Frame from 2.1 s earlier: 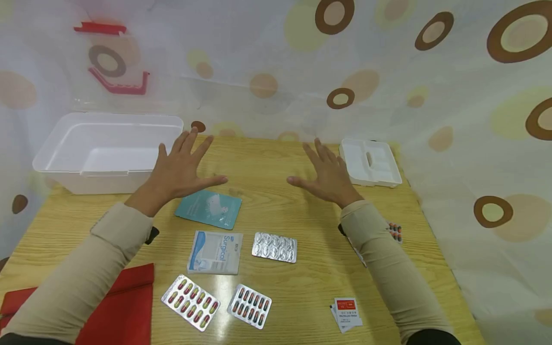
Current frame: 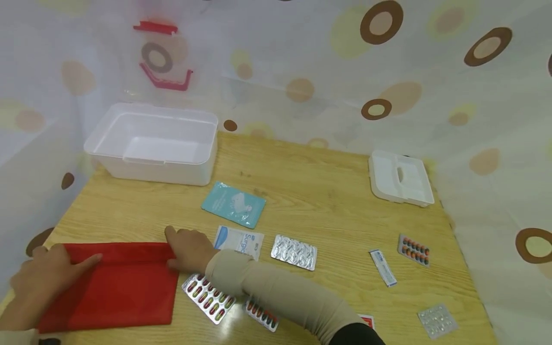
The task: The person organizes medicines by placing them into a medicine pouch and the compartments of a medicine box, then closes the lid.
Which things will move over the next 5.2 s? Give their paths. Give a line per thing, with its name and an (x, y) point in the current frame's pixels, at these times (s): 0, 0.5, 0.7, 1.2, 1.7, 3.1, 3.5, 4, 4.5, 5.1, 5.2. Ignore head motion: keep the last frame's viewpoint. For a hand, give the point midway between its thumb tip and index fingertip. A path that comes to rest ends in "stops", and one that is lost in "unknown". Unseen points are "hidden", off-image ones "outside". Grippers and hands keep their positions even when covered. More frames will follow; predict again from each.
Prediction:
red zippered pouch: (114, 285) (140, 242) (145, 228) (155, 204) (157, 203) stops
left hand: (95, 260) (103, 218) (108, 209) (117, 187) (132, 193) (135, 202) stops
right hand: (181, 249) (186, 204) (193, 192) (215, 183) (217, 187) (294, 235) (296, 249) (301, 246) stops

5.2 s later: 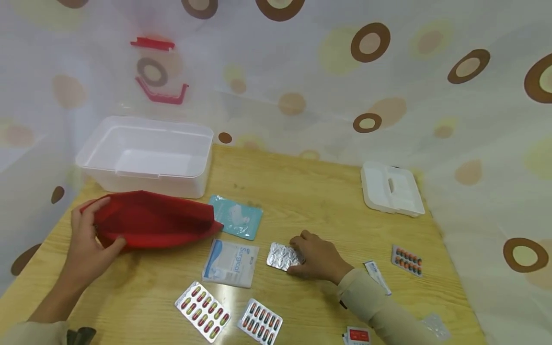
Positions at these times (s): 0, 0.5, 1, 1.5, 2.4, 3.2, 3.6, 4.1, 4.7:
blister pack of orange and dark capsules: (260, 322) (260, 322) (256, 321) (233, 254) (157, 232) (168, 226) stops
silver foil blister pack: (283, 257) (289, 257) (289, 257) (289, 257) (289, 257) (289, 257) (286, 258) (284, 247) (281, 242)
right hand: (294, 254) (282, 279) (270, 314) (246, 248) (181, 227) (273, 224) (295, 255) (298, 252) (298, 244)

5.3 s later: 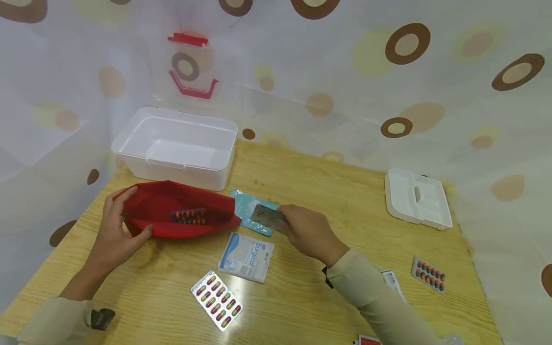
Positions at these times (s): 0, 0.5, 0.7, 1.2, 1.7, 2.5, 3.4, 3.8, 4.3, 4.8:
silver foil blister pack: (268, 218) (231, 210) (214, 211) (169, 215) (177, 219) (186, 221) stops
blister pack of red and yellow capsules: (216, 300) (216, 300) (216, 300) (216, 300) (216, 300) (216, 300) (211, 299) (206, 293) (206, 285) (189, 252)
right hand: (285, 219) (250, 207) (234, 207) (199, 214) (198, 223) (207, 242) (230, 297) (229, 288) (227, 286) (216, 247)

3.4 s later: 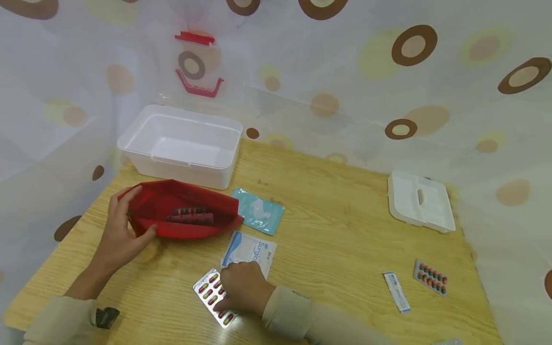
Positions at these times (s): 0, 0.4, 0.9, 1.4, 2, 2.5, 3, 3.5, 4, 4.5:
blister pack of red and yellow capsules: (214, 297) (209, 291) (209, 282) (193, 249) (168, 216) (176, 218) (176, 217) (190, 216) stops
right hand: (233, 296) (231, 286) (229, 284) (219, 245) (200, 219) (205, 223) (205, 216) (257, 188) (263, 204) (273, 209)

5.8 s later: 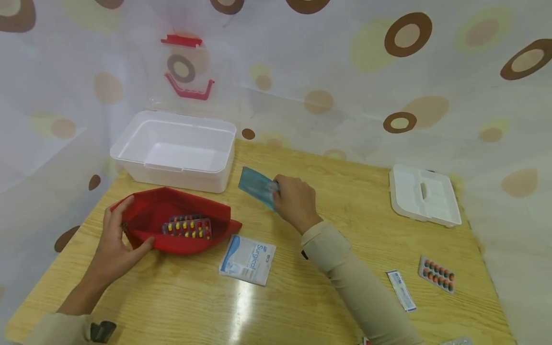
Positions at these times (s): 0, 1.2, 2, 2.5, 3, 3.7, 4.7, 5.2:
teal sachet: (259, 188) (158, 217) (160, 229) stops
white and blue surgical packet: (248, 260) (248, 260) (248, 260) (248, 260) (241, 262) (245, 261) (167, 212) (165, 229)
left hand: (156, 217) (156, 217) (157, 217) (157, 218) (158, 218) (156, 223) (149, 219) (145, 223)
right hand: (279, 189) (204, 219) (197, 225) (240, 205) (260, 251) (264, 252) (201, 213) (198, 236)

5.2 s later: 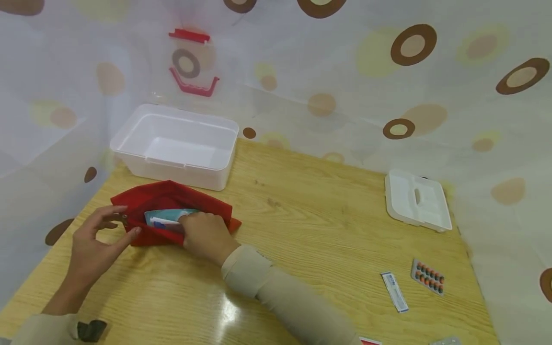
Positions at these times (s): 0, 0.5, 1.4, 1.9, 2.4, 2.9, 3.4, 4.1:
red zippered pouch: (172, 212) (180, 220) (210, 219) (209, 211) (212, 217) (210, 219) (206, 219) hidden
white and blue surgical packet: (166, 224) (178, 227) (178, 227) hidden hidden hidden hidden hidden
left hand: (146, 218) (145, 219) (169, 230) (169, 223) (170, 221) (162, 218) (163, 222) unknown
right hand: (199, 233) (149, 244) (179, 232) (212, 229) (235, 229) (273, 223) (270, 215) unknown

